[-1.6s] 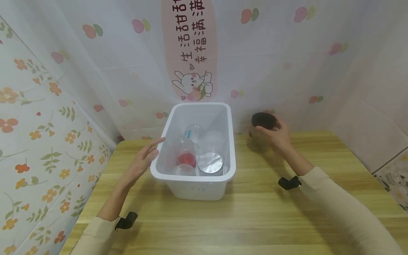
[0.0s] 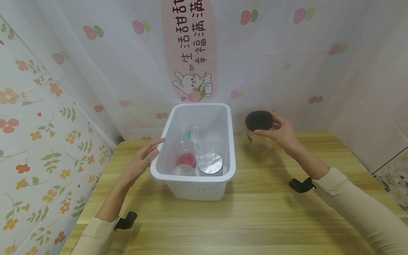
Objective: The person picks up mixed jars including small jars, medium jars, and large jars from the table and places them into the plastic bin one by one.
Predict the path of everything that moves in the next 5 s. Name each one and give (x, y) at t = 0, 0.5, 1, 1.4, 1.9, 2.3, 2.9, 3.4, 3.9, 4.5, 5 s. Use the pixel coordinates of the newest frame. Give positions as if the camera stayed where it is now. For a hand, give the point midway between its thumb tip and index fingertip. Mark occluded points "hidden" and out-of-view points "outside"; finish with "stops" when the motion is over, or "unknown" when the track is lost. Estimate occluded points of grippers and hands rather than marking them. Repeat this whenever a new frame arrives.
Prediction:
clear plastic jar with black lid: (258, 131) (258, 130) (258, 128) (258, 126) (255, 125) (252, 125) (249, 124) (245, 122) (242, 120) (236, 116) (226, 116)
right hand: (261, 121) (261, 119) (258, 119) (256, 118) (253, 119) (248, 121) (245, 120) (240, 119) (237, 113) (232, 110) (222, 110)

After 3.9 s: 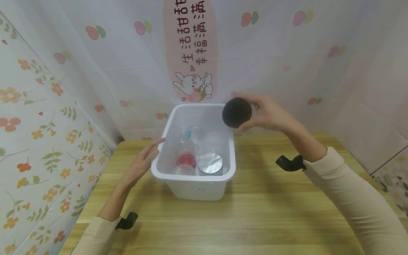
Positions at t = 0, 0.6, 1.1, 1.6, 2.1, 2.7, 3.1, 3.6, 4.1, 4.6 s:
clear plastic jar with black lid: (242, 120) (236, 116) (227, 116) (215, 115) (205, 121) (202, 127) (200, 130) (198, 142) (195, 152) (193, 157)
right hand: (237, 113) (233, 110) (223, 110) (210, 107) (199, 112) (192, 120) (188, 123) (185, 139) (181, 153) (174, 152)

